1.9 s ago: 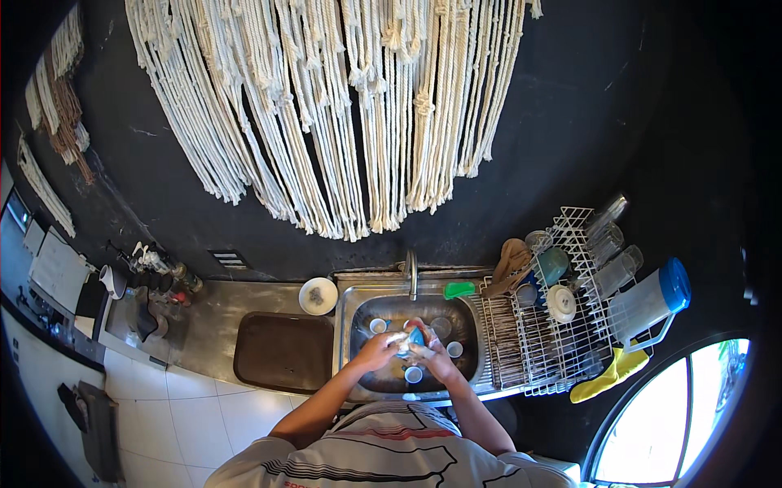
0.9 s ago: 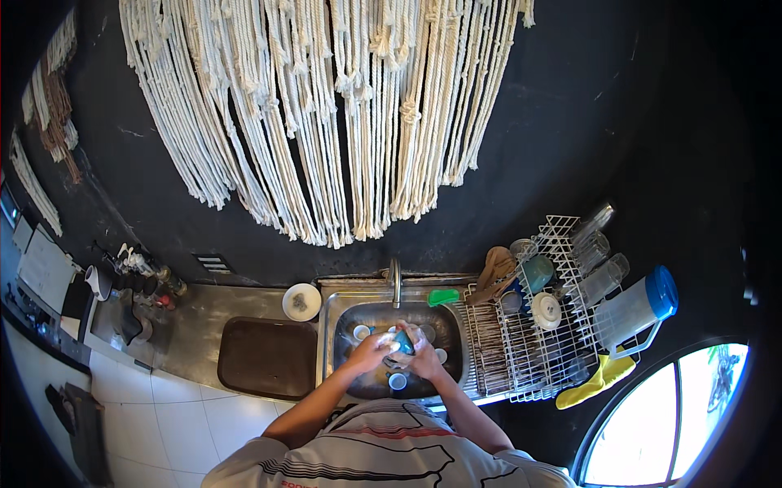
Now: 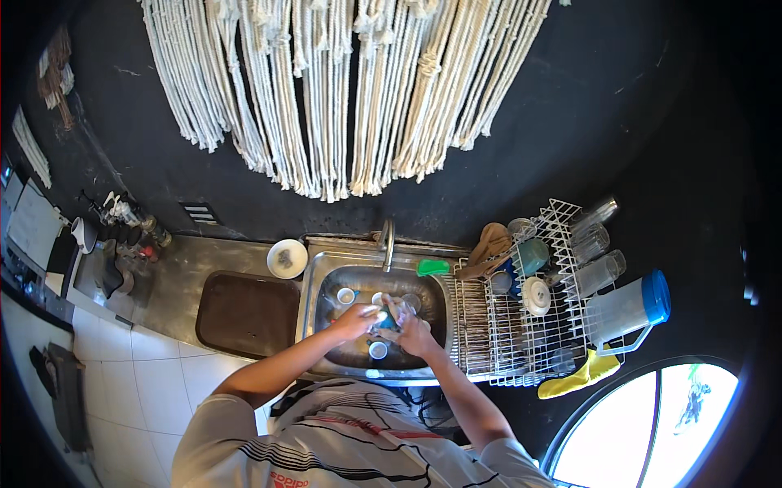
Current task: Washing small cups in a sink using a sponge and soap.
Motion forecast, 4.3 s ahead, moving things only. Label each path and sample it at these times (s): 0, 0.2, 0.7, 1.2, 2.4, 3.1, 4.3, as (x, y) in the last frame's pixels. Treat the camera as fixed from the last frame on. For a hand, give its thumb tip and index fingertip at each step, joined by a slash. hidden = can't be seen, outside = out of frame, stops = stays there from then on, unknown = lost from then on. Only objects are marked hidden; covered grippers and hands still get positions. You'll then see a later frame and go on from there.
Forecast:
blue sponge: (384, 320) (361, 319) (370, 312) (382, 310) (363, 322) (345, 342) (379, 345)
small clear and red cup: (398, 317) (372, 311) (380, 307) (395, 309) (383, 323) (394, 353) (421, 367)
left hand: (384, 319)/(386, 313) (357, 319)/(361, 313) (367, 313)/(370, 309) (379, 313)/(379, 305) (355, 328)/(353, 321) (347, 350)/(346, 349) (386, 344)/(379, 333)
right hand: (382, 332)/(390, 296) (363, 332)/(366, 296) (372, 329)/(372, 298) (378, 325)/(390, 292) (381, 329)/(380, 328) (389, 358)/(392, 351) (423, 371)/(424, 370)

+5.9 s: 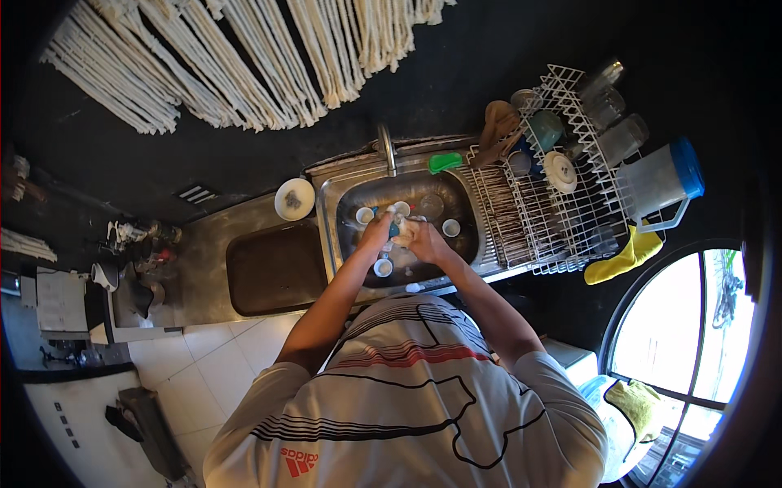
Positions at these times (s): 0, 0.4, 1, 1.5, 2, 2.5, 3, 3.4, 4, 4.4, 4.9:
blue sponge: (392, 227) (377, 220) (360, 233) (366, 231) (406, 226) (416, 220) (382, 232) (375, 229) (390, 237) (401, 225) (405, 220)
small clear and red cup: (407, 231) (394, 229) (373, 237) (380, 232) (427, 232) (434, 220) (401, 230) (394, 233) (405, 241) (420, 233) (429, 222)
left hand: (391, 210)/(396, 216) (382, 222)/(377, 216) (356, 219)/(365, 230) (358, 213)/(374, 219) (413, 231)/(411, 216) (417, 236)/(416, 196) (380, 217)/(390, 227) (374, 221)/(381, 218) (382, 221)/(392, 223) (401, 230)/(401, 217) (407, 227)/(408, 208)
right hand: (395, 240)/(400, 229) (395, 238)/(392, 233) (365, 248)/(369, 235) (380, 247)/(375, 224) (426, 240)/(425, 228) (433, 226)/(426, 216) (394, 239)/(399, 230) (386, 242)/(387, 235) (399, 251)/(397, 244) (414, 243)/(409, 235) (421, 231)/(420, 231)

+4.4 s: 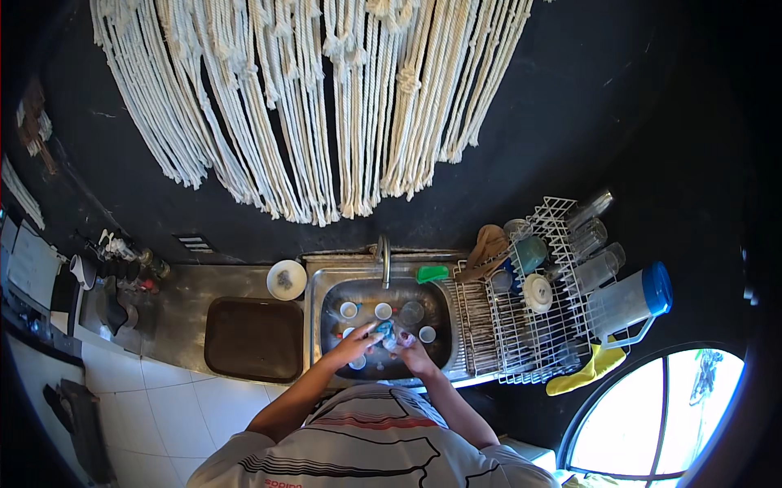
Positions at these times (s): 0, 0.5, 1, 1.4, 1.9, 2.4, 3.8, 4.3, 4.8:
blue sponge: (381, 329) (386, 327) (386, 336) (393, 336) (395, 331) (378, 337) (373, 326) (371, 322) (361, 336)
small clear and red cup: (397, 339) (408, 333) (408, 341) (411, 344) (413, 335) (395, 347) (390, 332) (388, 332) (384, 345)
left hand: (381, 335)/(383, 322) (387, 334)/(390, 316) (387, 350)/(384, 323) (385, 334)/(389, 324) (392, 319)/(402, 320) (384, 335)/(384, 330) (372, 319)/(380, 310) (375, 322)/(382, 304) (368, 355)/(380, 324)
right hand: (391, 347)/(387, 339) (399, 340)/(398, 339) (395, 347)/(393, 338) (400, 351)/(400, 338) (398, 345)/(397, 326) (387, 356)/(387, 343) (384, 339)/(382, 323) (378, 341)/(375, 325) (376, 356)/(371, 338)

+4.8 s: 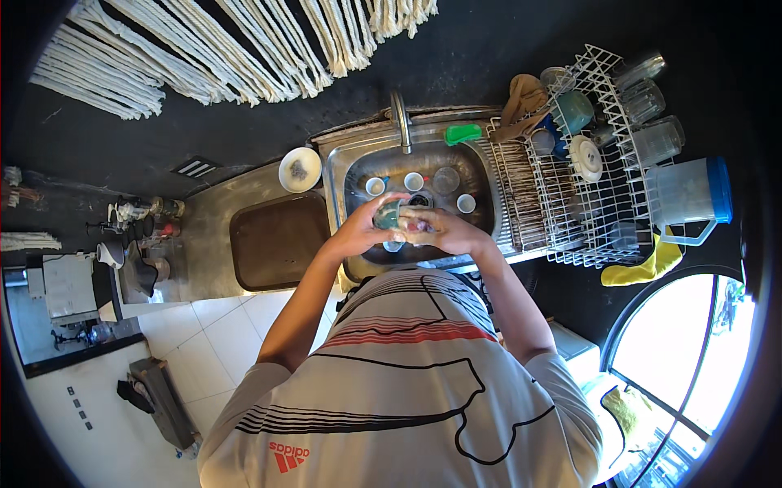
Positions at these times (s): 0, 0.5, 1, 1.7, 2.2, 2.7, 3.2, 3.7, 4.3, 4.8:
blue sponge: (387, 216) (399, 208) (412, 201) (401, 201) (396, 197) (378, 212) (390, 197) (400, 205) (410, 198) (413, 214)
small clear and red cup: (415, 223) (424, 215) (439, 204) (429, 203) (416, 195) (399, 210) (407, 202) (418, 210) (427, 198) (436, 216)
left hand: (398, 238)/(407, 198) (401, 221)/(391, 177) (414, 211)/(412, 170) (394, 186)/(399, 180) (378, 177)/(400, 182) (381, 188)/(396, 188) (385, 177)/(401, 196) (396, 184)/(407, 187) (415, 198)/(403, 184) (395, 183)/(426, 203)
right hand: (408, 237)/(400, 216) (411, 227)/(410, 208) (423, 209)/(417, 194) (421, 214)/(415, 196) (426, 204)/(420, 181) (401, 212)/(394, 191) (409, 206)/(405, 189) (421, 215)/(412, 195) (432, 210)/(421, 184) (438, 227)/(426, 209)

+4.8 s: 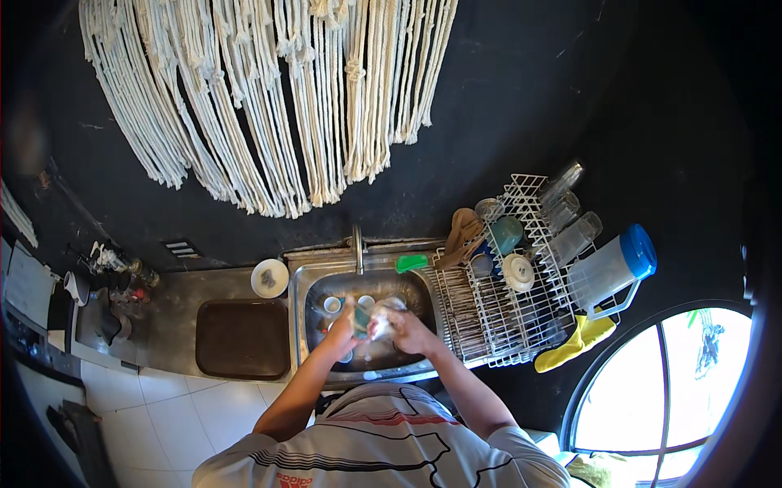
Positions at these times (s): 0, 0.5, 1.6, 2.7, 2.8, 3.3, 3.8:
blue sponge: (362, 322) (391, 303) (410, 311) (356, 307) (345, 308) (390, 304) (369, 299)
small clear and red cup: (380, 323) (406, 292) (417, 300) (370, 303) (366, 310) (394, 297) (387, 286)
left hand: (348, 295)/(373, 314) (381, 297)/(375, 292) (413, 318)/(406, 309) (352, 308)/(354, 309) (351, 306)/(354, 304) (383, 314)/(381, 308) (378, 310)/(376, 298)
right hand: (381, 332)/(372, 317) (406, 303)/(401, 289) (409, 325)/(413, 285) (354, 320)/(362, 292) (358, 320)/(364, 294) (398, 289)/(387, 293) (385, 290)/(383, 276)

